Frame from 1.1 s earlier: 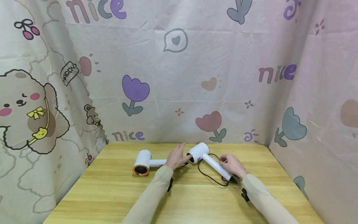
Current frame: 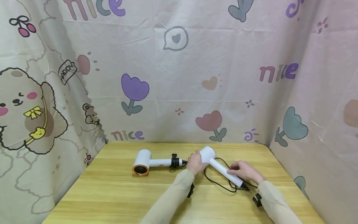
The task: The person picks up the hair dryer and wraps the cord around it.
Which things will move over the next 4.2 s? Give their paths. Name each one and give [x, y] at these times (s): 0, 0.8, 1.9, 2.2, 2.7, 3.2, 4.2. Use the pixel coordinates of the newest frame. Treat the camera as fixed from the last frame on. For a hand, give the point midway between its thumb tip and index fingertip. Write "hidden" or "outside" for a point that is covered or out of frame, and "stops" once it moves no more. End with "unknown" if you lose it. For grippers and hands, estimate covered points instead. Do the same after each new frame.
white hair dryer with black cord: [215, 164] [211, 156] [183, 148] [177, 142] [180, 145] [182, 149] [180, 152]
left hand: [200, 161] [194, 153] [164, 144] [158, 140] [162, 143] [164, 145] [164, 146]
right hand: [225, 174] [222, 174] [204, 149] [205, 153] [206, 144] [203, 152] [202, 161]

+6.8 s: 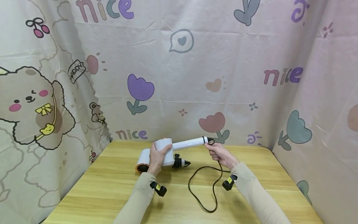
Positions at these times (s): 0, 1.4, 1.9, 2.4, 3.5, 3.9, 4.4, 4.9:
white hair dryer with black cord: [179, 146] [179, 153] [176, 145] [172, 142] [173, 144] [178, 151] [180, 154] [178, 154]
left hand: [162, 143] [162, 148] [158, 143] [155, 144] [158, 145] [163, 149] stops
right hand: [202, 147] [201, 148] [198, 141] [197, 145] [208, 150] [210, 144] [205, 137] [201, 141]

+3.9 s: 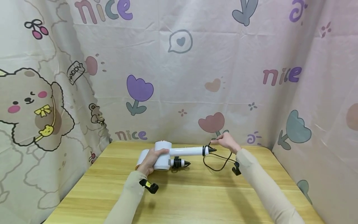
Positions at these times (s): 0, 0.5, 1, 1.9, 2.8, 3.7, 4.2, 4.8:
white hair dryer with black cord: [178, 152] [180, 154] [178, 155] [172, 150] [173, 143] [178, 147] [182, 157] [179, 158]
right hand: [210, 144] [204, 137] [201, 142] [197, 151] [206, 151] [213, 155] [215, 141] [207, 136]

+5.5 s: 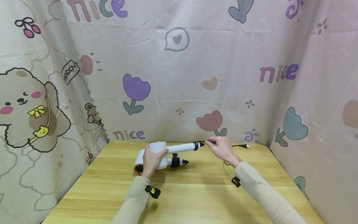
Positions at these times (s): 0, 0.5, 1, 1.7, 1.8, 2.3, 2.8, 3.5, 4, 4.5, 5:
white hair dryer with black cord: [173, 149] [171, 144] [172, 141] [172, 142] [173, 142] [177, 150] [180, 159] [179, 160] [177, 154] [172, 148] [171, 145]
left hand: [155, 148] [153, 144] [153, 143] [158, 145] [158, 146] [164, 152] [165, 154] [163, 155] [160, 149] [155, 147] [154, 145]
right hand: [202, 143] [202, 146] [198, 151] [209, 152] [210, 151] [213, 140] [215, 135] [210, 134] [205, 134] [202, 142] [200, 153]

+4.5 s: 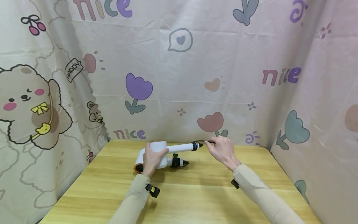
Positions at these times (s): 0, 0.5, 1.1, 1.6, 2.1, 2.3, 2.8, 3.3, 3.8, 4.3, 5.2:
white hair dryer with black cord: [173, 149] [172, 146] [176, 144] [176, 141] [185, 155] [185, 159] [181, 160] [180, 157] [181, 156] [181, 150] [174, 137]
left hand: [156, 147] [155, 145] [162, 146] [163, 144] [172, 157] [170, 158] [165, 156] [164, 154] [166, 151] [163, 147] [158, 137]
right hand: [203, 143] [201, 154] [205, 153] [211, 153] [218, 145] [218, 141] [216, 136] [212, 133] [209, 132] [207, 135] [203, 151]

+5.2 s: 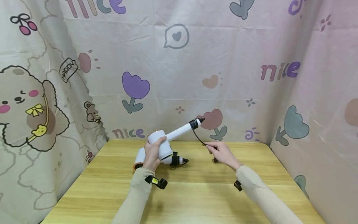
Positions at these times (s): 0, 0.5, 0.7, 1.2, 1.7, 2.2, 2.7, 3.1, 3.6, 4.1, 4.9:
white hair dryer with black cord: [172, 136] [170, 133] [169, 133] [175, 138] [179, 152] [182, 159] [182, 156] [182, 151] [174, 143] [170, 139] [173, 136]
left hand: [156, 136] [154, 138] [154, 138] [161, 142] [166, 152] [167, 152] [166, 150] [166, 147] [157, 143] [152, 140] [159, 140]
right hand: [202, 149] [208, 153] [211, 154] [217, 148] [219, 131] [219, 127] [215, 123] [215, 123] [209, 133] [200, 151] [208, 151]

